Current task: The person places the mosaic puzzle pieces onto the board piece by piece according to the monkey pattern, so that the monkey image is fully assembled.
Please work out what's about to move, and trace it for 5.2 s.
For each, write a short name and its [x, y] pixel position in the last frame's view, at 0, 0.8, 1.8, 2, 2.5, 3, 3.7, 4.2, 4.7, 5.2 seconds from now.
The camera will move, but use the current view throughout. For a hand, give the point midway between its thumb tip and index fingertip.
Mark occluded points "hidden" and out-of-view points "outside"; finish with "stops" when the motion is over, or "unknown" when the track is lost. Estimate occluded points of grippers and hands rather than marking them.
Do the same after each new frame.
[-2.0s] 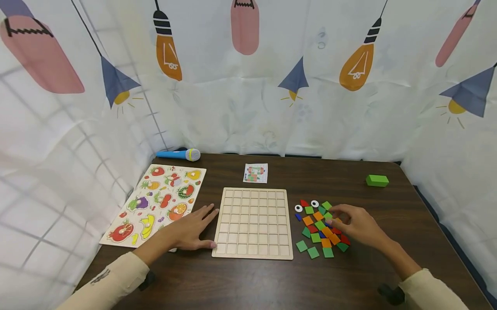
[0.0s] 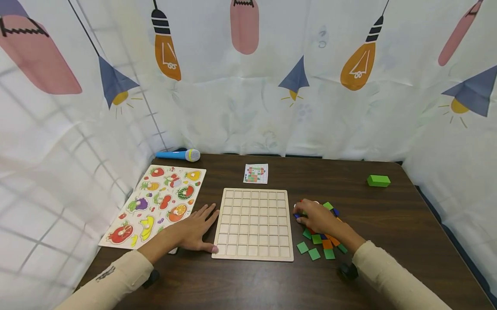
blue semicircle tile: [298, 215] [299, 212] [294, 209] [292, 208] [286, 209] [282, 209] stops
right hand: [289, 221] [289, 216] [284, 213] [283, 213] [277, 212] [273, 213] [273, 213] [275, 214] [276, 214] [286, 208]

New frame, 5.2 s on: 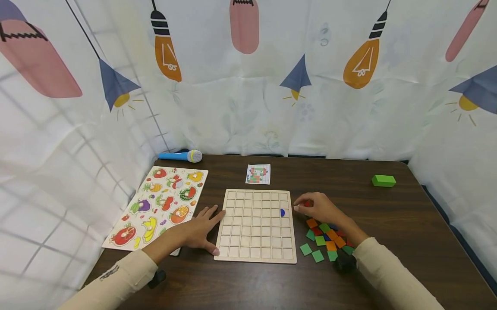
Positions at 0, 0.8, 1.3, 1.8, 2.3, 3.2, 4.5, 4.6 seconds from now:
orange square tile: [311, 223] [311, 223] [312, 224] [312, 225] [312, 222] [307, 215] [288, 210] [288, 210]
right hand: [289, 209] [305, 226] [303, 226] [303, 228] [301, 226] [296, 220] [281, 213] [280, 213]

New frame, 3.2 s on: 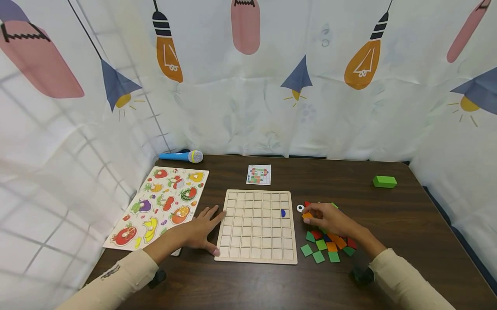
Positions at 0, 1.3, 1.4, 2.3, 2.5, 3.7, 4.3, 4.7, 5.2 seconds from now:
orange square tile: [308, 216] [289, 211] [289, 211] [278, 210] stops
right hand: [297, 221] [282, 214] [281, 214] [271, 214] [270, 214] [269, 216] [269, 216] [270, 212] [289, 203]

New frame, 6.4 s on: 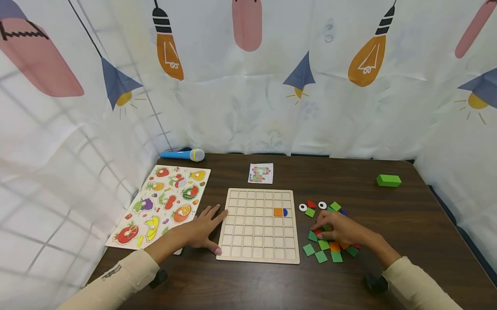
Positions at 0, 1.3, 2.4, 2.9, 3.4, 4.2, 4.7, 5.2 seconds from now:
red quarter-circle tile: [318, 232] [313, 220] [300, 207] [289, 203] [280, 202] stops
right hand: [309, 238] [302, 228] [290, 211] [280, 204] [274, 203] [270, 206] [270, 206] [273, 203]

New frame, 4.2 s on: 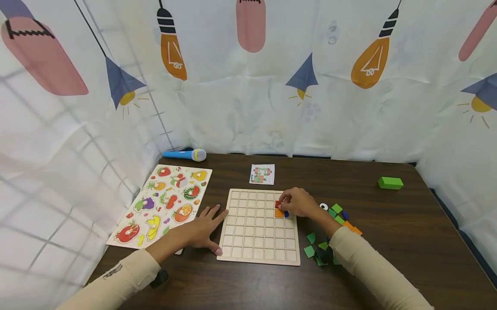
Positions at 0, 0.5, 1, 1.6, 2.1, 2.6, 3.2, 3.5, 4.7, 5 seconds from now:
red quarter-circle tile: [312, 206] [312, 206] [312, 206] [312, 206] [311, 206] [312, 206] [314, 203] [314, 203] [295, 217] [292, 219]
right hand: [272, 207] [271, 207] [274, 204] [307, 206] [308, 206] [304, 207] [305, 207] [304, 209] [287, 220] [283, 222]

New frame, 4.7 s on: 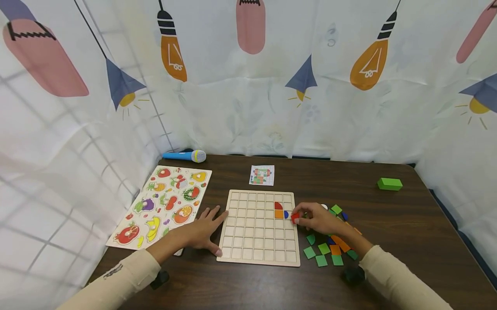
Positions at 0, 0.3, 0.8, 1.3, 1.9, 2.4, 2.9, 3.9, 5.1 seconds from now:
red quarter-circle tile: [295, 218] [292, 219] [283, 221] [280, 222] stops
right hand: [287, 221] [283, 223] [275, 224] [272, 224] [274, 225] [274, 226] [274, 226] [293, 224] [329, 265]

